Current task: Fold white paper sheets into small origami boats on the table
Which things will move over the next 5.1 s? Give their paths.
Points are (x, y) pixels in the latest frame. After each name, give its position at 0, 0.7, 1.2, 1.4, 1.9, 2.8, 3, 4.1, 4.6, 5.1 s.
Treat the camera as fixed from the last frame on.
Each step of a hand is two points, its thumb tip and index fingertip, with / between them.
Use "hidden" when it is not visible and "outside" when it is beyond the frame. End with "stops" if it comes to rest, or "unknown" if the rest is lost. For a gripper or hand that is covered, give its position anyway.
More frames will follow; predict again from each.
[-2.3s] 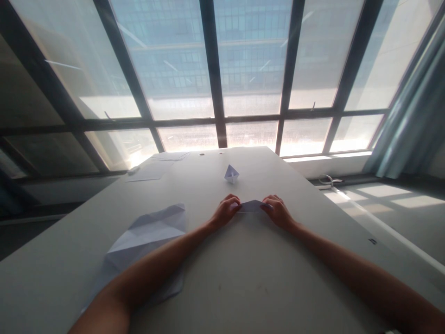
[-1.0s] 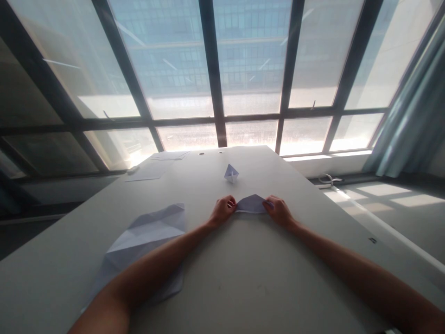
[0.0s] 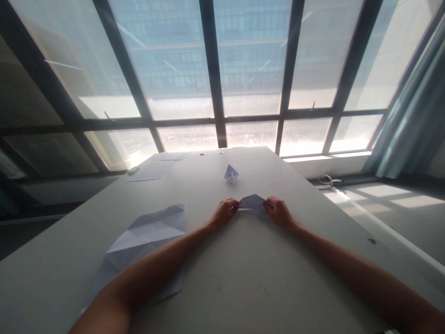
right hand: (265, 202)/(266, 208) (263, 207)/(260, 207) (264, 204)/(263, 206) (263, 204)/(263, 205) (269, 207)/(268, 206) (268, 206)/(267, 207) (267, 204)/(266, 210) (269, 203)/(268, 198) (270, 201)/(268, 198) (268, 203)/(267, 204)

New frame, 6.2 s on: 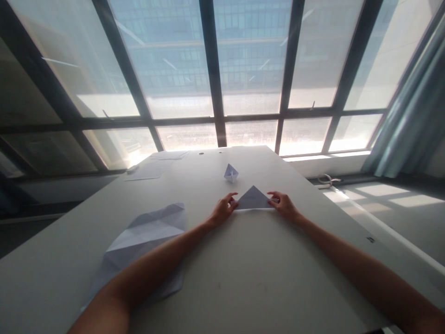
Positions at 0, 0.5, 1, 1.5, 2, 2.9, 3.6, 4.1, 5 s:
partly folded white origami paper: (253, 199) (255, 207) (255, 209) stops
left hand: (237, 203)/(239, 196) (238, 207)/(240, 210) (236, 205)/(241, 204) (238, 206)/(241, 206) (240, 208)/(243, 212) (248, 218)/(254, 211) (249, 218)/(253, 212) (248, 218)/(253, 211) (241, 208)/(247, 206)
right hand: (268, 201)/(266, 196) (271, 202)/(269, 203) (271, 203)/(267, 205) (271, 210)/(268, 205) (271, 207)/(271, 210) (271, 207)/(271, 204) (272, 208)/(271, 207) (275, 209)/(271, 209) (274, 210)/(271, 212)

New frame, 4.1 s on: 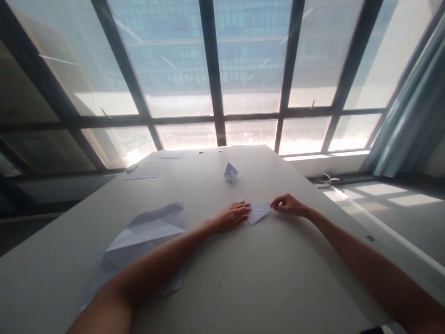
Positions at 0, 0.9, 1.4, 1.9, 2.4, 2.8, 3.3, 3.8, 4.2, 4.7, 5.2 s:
partly folded white origami paper: (255, 212) (254, 211) (251, 211) (250, 211) (251, 202) (251, 200) (253, 206) (252, 207) (251, 214) (252, 213) (252, 210)
left hand: (248, 217)/(253, 211) (241, 208)/(247, 205) (233, 206)/(245, 207) (233, 207)/(245, 208) (236, 203)/(241, 205) (239, 203)/(241, 195) (242, 210)/(246, 203) (243, 216)/(248, 215) (247, 225)/(256, 212) (247, 218)/(255, 209) (247, 218)/(254, 210)
right hand: (275, 208)/(271, 208) (274, 209)/(271, 212) (272, 207)/(272, 212) (270, 209)/(269, 213) (269, 201)/(269, 206) (269, 199)/(266, 196) (271, 201)/(270, 201) (265, 207)/(265, 209) (256, 213)/(254, 203) (260, 208)/(260, 197) (253, 244)/(239, 231)

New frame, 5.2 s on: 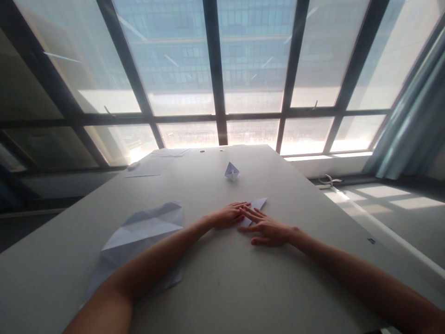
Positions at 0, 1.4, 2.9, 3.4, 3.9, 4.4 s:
left hand: (246, 217)/(254, 210) (246, 215)/(252, 210) (241, 205)/(243, 204) (242, 204)/(247, 205) (248, 221)/(254, 205) (248, 223)/(257, 208)
right hand: (252, 244)/(239, 230) (260, 211)/(259, 204) (263, 203)/(261, 198) (260, 205)/(250, 198) (256, 221)/(247, 207) (251, 220)/(251, 202)

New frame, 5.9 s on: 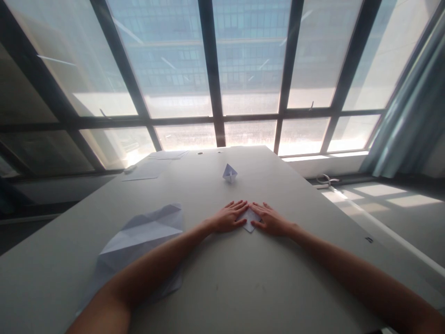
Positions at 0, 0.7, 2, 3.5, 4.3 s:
right hand: (252, 223)/(247, 204) (255, 217)/(250, 204) (255, 216)/(253, 200) (264, 208)/(259, 200) (254, 228)/(245, 212)

